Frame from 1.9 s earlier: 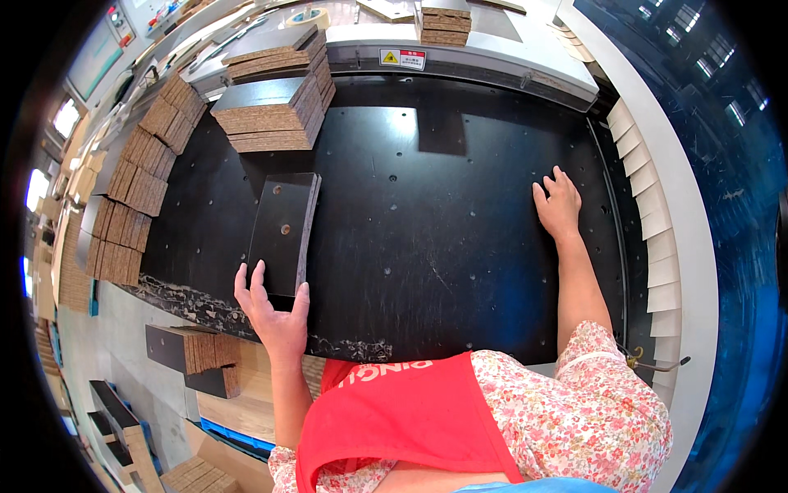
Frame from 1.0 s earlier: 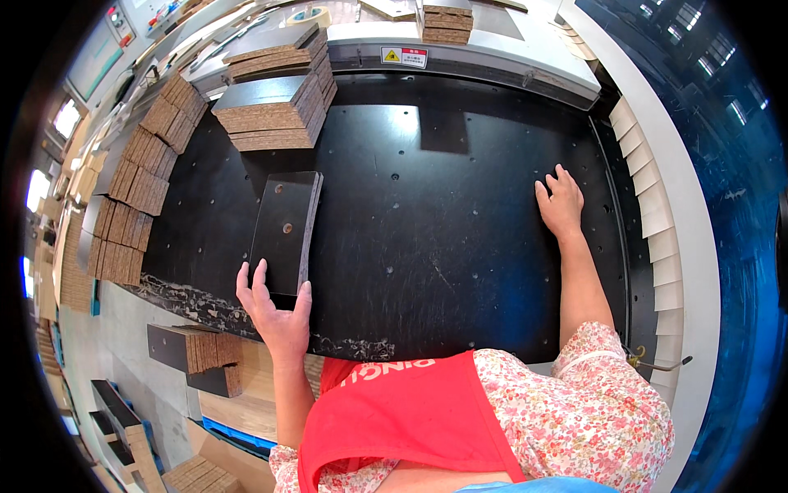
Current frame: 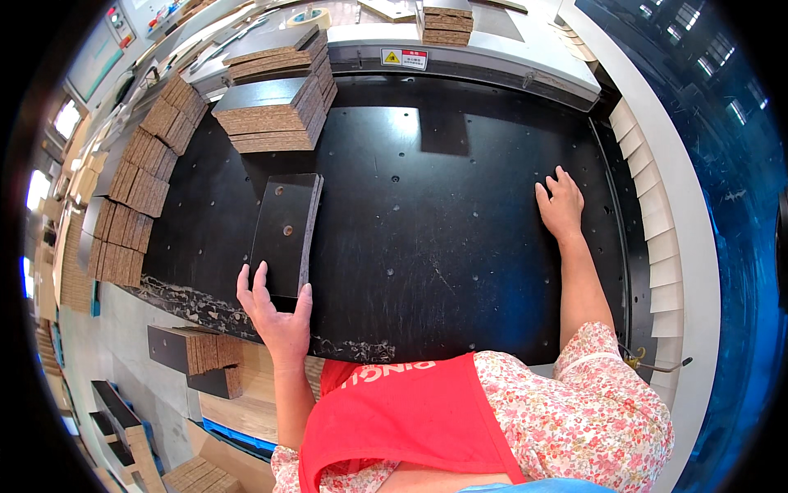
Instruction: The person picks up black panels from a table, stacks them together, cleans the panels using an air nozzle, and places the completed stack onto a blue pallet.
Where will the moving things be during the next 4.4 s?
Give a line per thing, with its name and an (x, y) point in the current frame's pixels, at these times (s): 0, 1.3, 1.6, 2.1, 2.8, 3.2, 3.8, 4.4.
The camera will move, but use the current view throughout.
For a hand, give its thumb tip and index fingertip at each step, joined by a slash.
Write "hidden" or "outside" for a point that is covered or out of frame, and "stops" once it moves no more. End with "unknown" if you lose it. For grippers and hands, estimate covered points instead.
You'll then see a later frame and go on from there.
bunch of black drilled panels: hidden (288, 232) (292, 233) (296, 226) (284, 221) (284, 220) (292, 227) (305, 230)

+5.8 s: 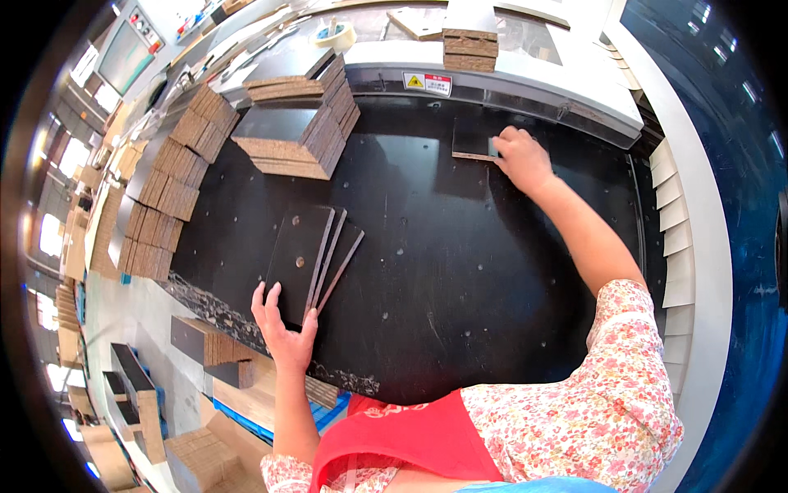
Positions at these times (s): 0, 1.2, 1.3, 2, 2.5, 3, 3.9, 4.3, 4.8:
black panel with two holes: (485, 138) (588, 155) (570, 154) (297, 273) (294, 264) (302, 258) (306, 254) stops
plain black panel: (289, 65) (289, 65) (289, 65) (289, 65) (286, 64) (414, 142) (596, 267) (521, 285) (515, 295)
left hand: (308, 313)/(277, 284) (314, 304)/(280, 278) (318, 303)/(279, 275) (330, 308)/(297, 277) (322, 310)/(293, 278) (312, 307)/(288, 276) stops
right hand: (498, 158)/(498, 141) (579, 173)/(587, 164) (572, 178)/(582, 160) (278, 194)/(273, 166) (298, 115)/(303, 87) (460, 127)/(465, 110) (611, 300)/(618, 288) (561, 318)/(560, 313) (554, 326)/(552, 323)

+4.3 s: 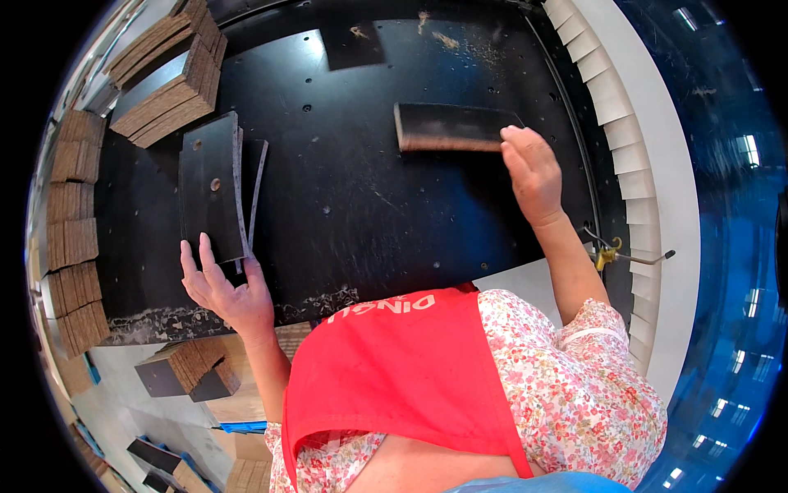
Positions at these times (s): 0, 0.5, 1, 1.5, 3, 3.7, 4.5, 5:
black panel with two holes: (214, 189) (215, 188) (217, 189) (214, 193) (203, 206) (212, 195) (218, 186) (218, 187)
plain black panel: (456, 126) (451, 140) (481, 99) (487, 26) (510, 4) (510, 2) hidden hidden
left hand: (241, 253)/(203, 233) (241, 253)/(202, 232) (239, 256)/(203, 234) (236, 258)/(201, 238) (229, 263)/(192, 248) (240, 257)/(196, 242) (256, 242)/(205, 231) (257, 243)/(203, 232)
right hand: (507, 150)/(505, 144) (501, 163)/(499, 160) (502, 141)/(498, 128) (477, 53)/(481, 51) (472, 7)/(503, 14) (476, 10)/(492, 17) (483, 52)/(494, 49) (481, 59)/(491, 51)

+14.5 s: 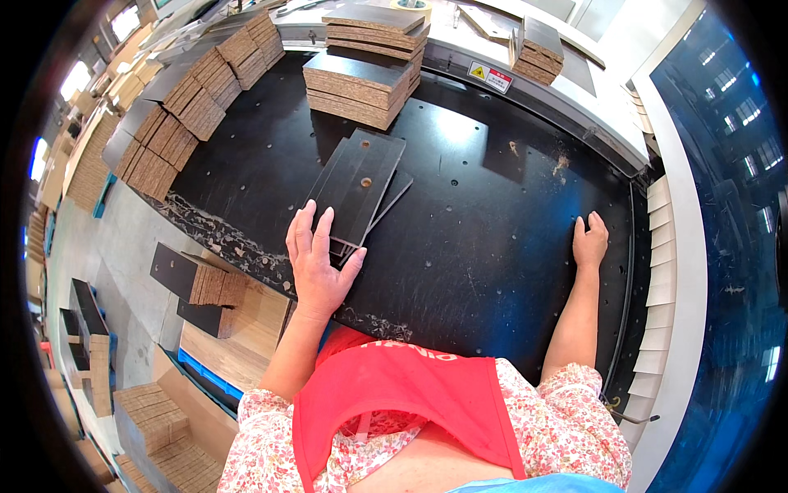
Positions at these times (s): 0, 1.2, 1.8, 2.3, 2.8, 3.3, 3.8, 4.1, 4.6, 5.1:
black panel with two holes: (362, 187) hidden (354, 183) hidden hidden hidden hidden (352, 182) (347, 181) (345, 176)

